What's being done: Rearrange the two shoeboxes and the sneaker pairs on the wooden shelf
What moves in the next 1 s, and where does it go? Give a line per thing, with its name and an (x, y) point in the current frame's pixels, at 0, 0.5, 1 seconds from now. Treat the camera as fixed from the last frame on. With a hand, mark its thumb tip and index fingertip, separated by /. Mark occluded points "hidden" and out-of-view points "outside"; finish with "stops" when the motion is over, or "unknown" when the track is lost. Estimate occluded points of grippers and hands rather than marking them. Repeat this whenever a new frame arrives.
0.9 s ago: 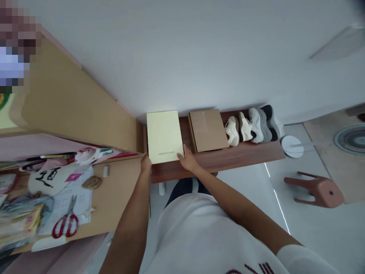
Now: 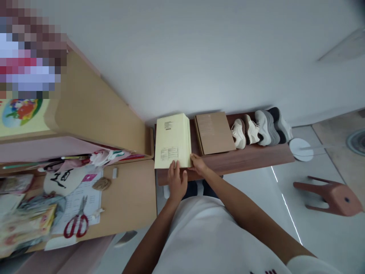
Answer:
left hand: (181, 172)/(175, 161) (166, 163)/(164, 160) (158, 164)/(156, 160)

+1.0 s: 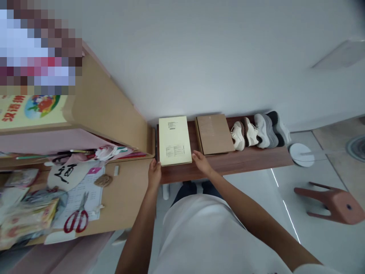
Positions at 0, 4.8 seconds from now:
right hand: (192, 155)/(192, 152) (189, 151)/(193, 142)

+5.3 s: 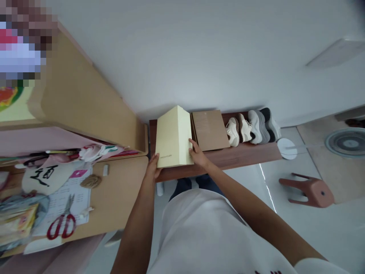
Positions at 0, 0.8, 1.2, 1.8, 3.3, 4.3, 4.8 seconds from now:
pale yellow shoebox: (174, 138) (168, 137) (167, 138) stops
left hand: (160, 154)/(161, 152) (155, 151)/(151, 146) (156, 151)/(151, 147) (153, 147)/(145, 143) (194, 135)/(192, 134) (207, 143)/(196, 134) (198, 143)/(194, 138)
right hand: (187, 147)/(188, 139) (175, 152)/(178, 143) (175, 151)/(178, 142) unknown

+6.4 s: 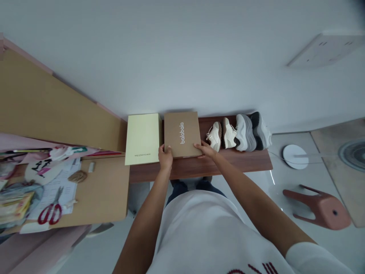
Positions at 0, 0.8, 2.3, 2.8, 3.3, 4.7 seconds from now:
small cream sneaker: (214, 136) (214, 136) (214, 137) (209, 127) (204, 128) (202, 131)
small cream sneaker: (229, 133) (229, 133) (228, 133) (225, 126) (218, 127) (215, 130)
left hand: (169, 146)/(166, 145) (168, 147)/(165, 145) (213, 152)/(210, 149) (213, 143)/(213, 141) (209, 140)/(211, 140) (238, 151)/(235, 148)
right hand: (194, 144)/(194, 141) (191, 144)/(193, 139) (229, 147)/(227, 142) (223, 143)/(222, 139) (218, 142)/(216, 141) (262, 150)/(264, 143)

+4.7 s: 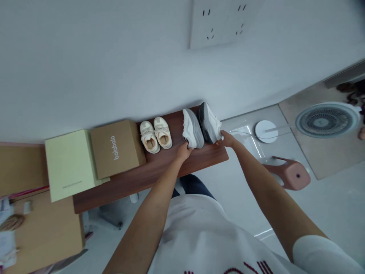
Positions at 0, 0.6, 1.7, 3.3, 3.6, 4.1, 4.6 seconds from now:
small cream sneaker: (149, 137) (149, 137) (149, 137) (149, 137) (149, 137) (148, 137) (158, 140)
small cream sneaker: (163, 133) (163, 133) (163, 133) (163, 133) (163, 133) (161, 132) (174, 135)
white sneaker with gray sole: (192, 129) (183, 129) (180, 125) (190, 134) stops
white sneaker with gray sole: (210, 123) (203, 124) (196, 122) hidden (210, 123) stops
left hand: (192, 150)/(190, 147) (187, 150)/(187, 147) (194, 145)/(192, 141) (188, 146)/(188, 145) (185, 145)/(185, 145) (157, 149)/(156, 147) (160, 153)/(159, 152)
right hand: (216, 144)/(218, 135) (207, 142)/(207, 137) (200, 142)/(199, 137) unknown

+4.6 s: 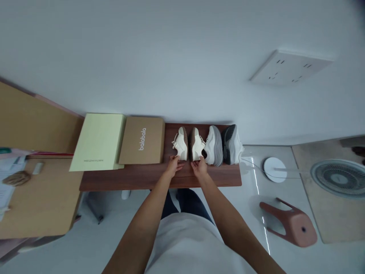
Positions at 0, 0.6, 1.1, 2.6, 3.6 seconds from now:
pale yellow shoebox: (99, 142) (99, 142) (99, 142) (77, 152) (106, 147)
brown balabala shoebox: (142, 140) (144, 141) (139, 146) (147, 148) (147, 148)
left hand: (179, 157)/(177, 156) (123, 159)/(125, 156) (140, 186)/(138, 166) (47, 188)/(54, 171) (85, 169)/(91, 163)
right hand: (199, 156)/(198, 157) (155, 161)/(161, 155) (152, 161)/(149, 163) (102, 168)/(99, 173) (106, 171)/(118, 159)

